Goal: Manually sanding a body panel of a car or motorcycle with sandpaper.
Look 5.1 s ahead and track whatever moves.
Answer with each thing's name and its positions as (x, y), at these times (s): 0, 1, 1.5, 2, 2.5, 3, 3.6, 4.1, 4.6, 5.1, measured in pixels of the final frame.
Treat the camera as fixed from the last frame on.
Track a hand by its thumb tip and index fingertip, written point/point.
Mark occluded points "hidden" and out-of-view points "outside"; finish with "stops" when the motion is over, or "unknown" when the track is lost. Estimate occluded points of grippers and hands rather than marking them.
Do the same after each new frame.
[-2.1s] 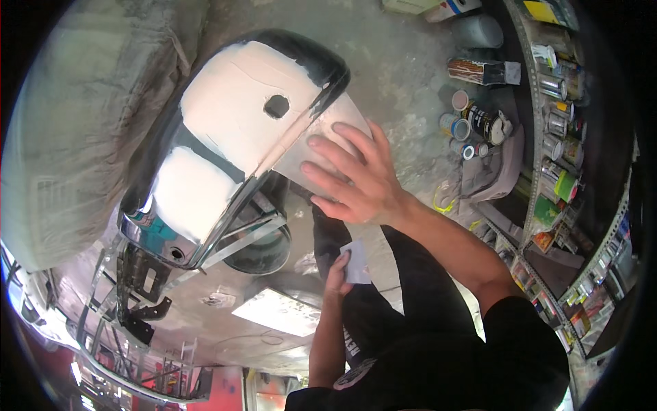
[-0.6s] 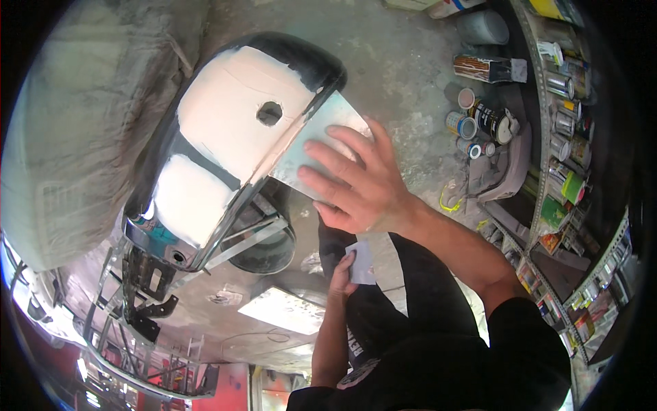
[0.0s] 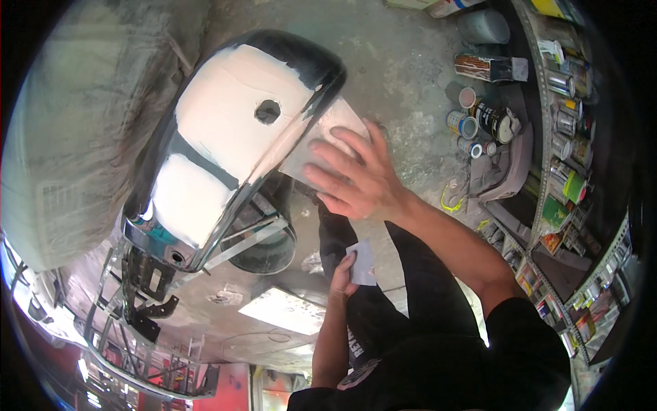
flat metal filler spreader: (327, 150) (348, 137) (334, 127) (348, 146) (387, 241) (401, 304) outside outside outside outside
flat metal filler spreader: (361, 264) (362, 263) (362, 263) (362, 263) (357, 252) (325, 335) outside outside outside outside
left hand: (353, 251)/(362, 246) (355, 250)/(365, 246) (354, 249)/(363, 245) (353, 248)/(362, 245) (345, 245)/(352, 236) (282, 338)/(287, 304) outside outside outside outside
right hand: (331, 191)/(311, 170) (355, 187)/(336, 155) (338, 178)/(318, 141) (356, 190)/(340, 161) (404, 259)/(382, 235) (413, 318)/(390, 303) outside outside outside outside

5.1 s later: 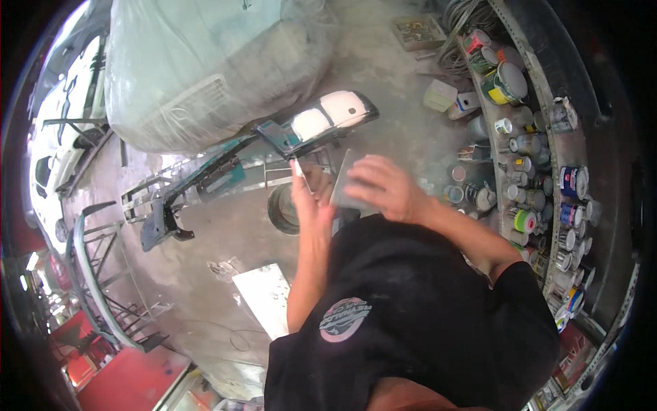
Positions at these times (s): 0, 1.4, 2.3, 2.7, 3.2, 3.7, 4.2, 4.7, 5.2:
flat metal filler spreader: (353, 181) (415, 102) (418, 130) (407, 116) (349, 243) (313, 295) (301, 295) (299, 295) (308, 236)
flat metal filler spreader: (305, 177) (372, 159) (360, 161) (326, 174) (279, 219) (259, 281) (274, 294) (287, 300) (304, 292)
left hand: (293, 160)/(308, 168) (364, 157)/(377, 171) (342, 149)/(339, 136) (303, 175)/(302, 158) (262, 228)/(266, 212) (244, 299)/(236, 274) (253, 306)/(251, 286) (261, 303)/(263, 290) (286, 293)/(287, 275)
right hand: (372, 193)/(351, 183) (420, 119)/(411, 100) (420, 126)/(409, 115) (417, 118)/(406, 103) (361, 249)/(344, 247) (326, 291)/(303, 295) (317, 291)/(295, 298) (312, 290)/(293, 298) (309, 233)/(295, 214)

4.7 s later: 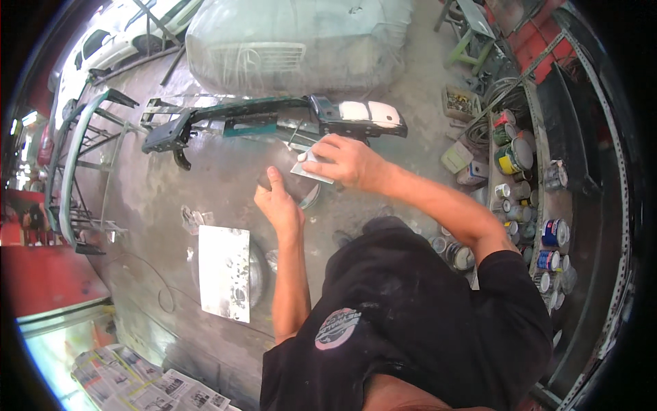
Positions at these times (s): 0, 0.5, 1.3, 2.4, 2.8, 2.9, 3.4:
flat metal filler spreader: (314, 166) (348, 123) (353, 145) (343, 185) (350, 140) stops
flat metal filler spreader: (292, 180) (308, 187) (285, 183) (307, 170) (304, 175) (320, 176) (291, 170)
left hand: (270, 165)/(277, 159) (295, 173)/(301, 166) (261, 176)/(266, 163) (304, 156)/(300, 150) (295, 162)/(292, 154) (309, 164)/(301, 158) (287, 158)/(281, 153)
right hand: (326, 170)/(309, 163) (353, 117)/(348, 103) (357, 145)/(354, 133) (336, 180)/(336, 180) (362, 140)/(350, 135) (355, 149)/(347, 138) (352, 149)/(346, 135)

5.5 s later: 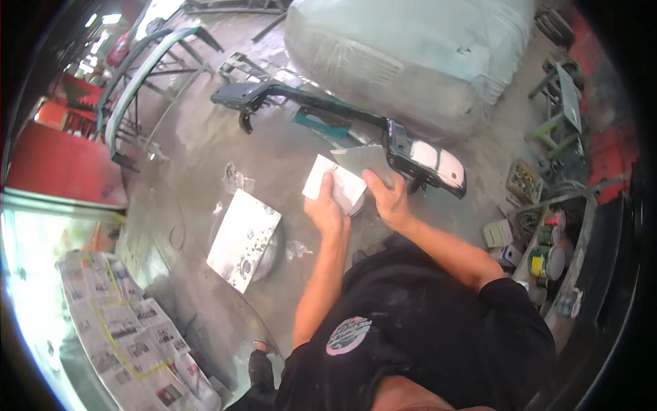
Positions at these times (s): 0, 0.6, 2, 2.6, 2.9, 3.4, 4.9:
flat metal filler spreader: (378, 169) (374, 145) (355, 164) (353, 195) (342, 159) (349, 195) (320, 203)
flat metal filler spreader: (335, 184) (327, 166) (309, 207) (338, 221) (336, 232) (361, 229) (295, 261)
left hand: (324, 173)/(319, 167) (314, 156)/(306, 149) (283, 215)/(280, 199) (315, 219)/(318, 212) (318, 228)/(317, 221) (340, 226)/(337, 210) (278, 266)/(286, 258)
right hand: (371, 170)/(364, 164) (376, 151)/(371, 157) (364, 171)/(347, 170) (350, 189)/(334, 194) (343, 156)/(335, 149) (336, 197)/(325, 192) (325, 201)/(313, 189)

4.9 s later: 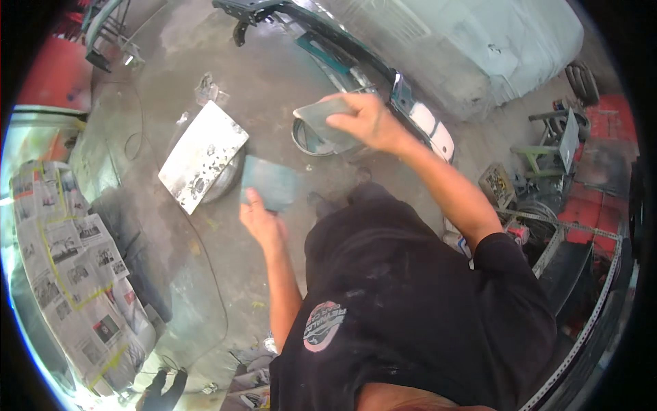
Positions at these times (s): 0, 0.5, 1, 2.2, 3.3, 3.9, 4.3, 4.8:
flat metal filler spreader: (326, 121) (419, 167) (357, 167) (393, 165) (397, 174) (405, 146) (423, 133) (437, 134)
flat metal filler spreader: (270, 184) (278, 196) (313, 176) (365, 195) (363, 152) (380, 156) (382, 155) (361, 161)
left hand: (250, 186)/(260, 179) (258, 189)/(263, 182) (312, 167)/(327, 166) (364, 171)/(377, 169) (358, 154)/(350, 145) (374, 153)/(364, 142) (370, 153)/(368, 140) (353, 153)/(352, 144)
right hand: (333, 120)/(322, 104) (423, 179)/(424, 171) (365, 169)/(356, 155) (395, 180)/(386, 164) (401, 187)/(397, 171) (401, 153)/(399, 131) (412, 144)/(413, 125) (440, 140)/(439, 122)

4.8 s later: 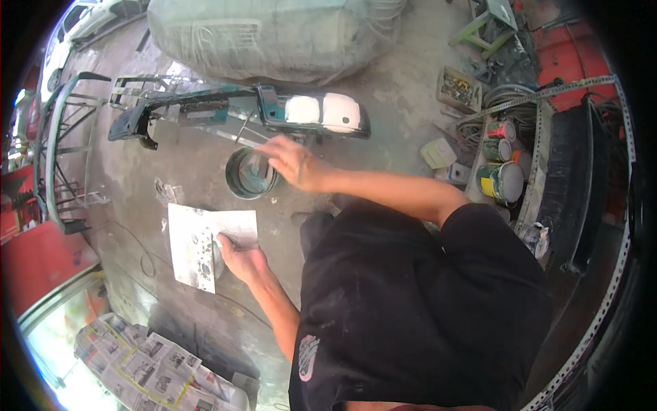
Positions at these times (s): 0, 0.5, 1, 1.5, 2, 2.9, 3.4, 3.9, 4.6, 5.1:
flat metal filler spreader: (266, 160) (384, 148) (361, 114) (346, 114) (347, 115) (362, 122) (350, 115) (343, 114) (361, 121) (353, 115)
flat metal filler spreader: (234, 229) (250, 234) (282, 244) (294, 248) (300, 247) (291, 241) (293, 243) (297, 245) (293, 240) (293, 242)
left hand: (219, 233)/(220, 221) (235, 233)/(241, 225) (266, 241)/(271, 237) (278, 249)/(282, 243) (283, 247)/(287, 243) (274, 240)/(278, 236) (277, 242)/(281, 239) (280, 246)/(285, 242) (277, 240)/(281, 236) (276, 241)/(280, 237)
right hand: (274, 162)/(260, 147) (381, 138)/(379, 132) (369, 117)/(364, 109) (349, 110)/(347, 109) (349, 110)/(347, 112) (358, 110)/(362, 106) (351, 113)/(350, 110) (345, 115)/(345, 110) (357, 112)/(360, 106) (352, 113)/(354, 109)

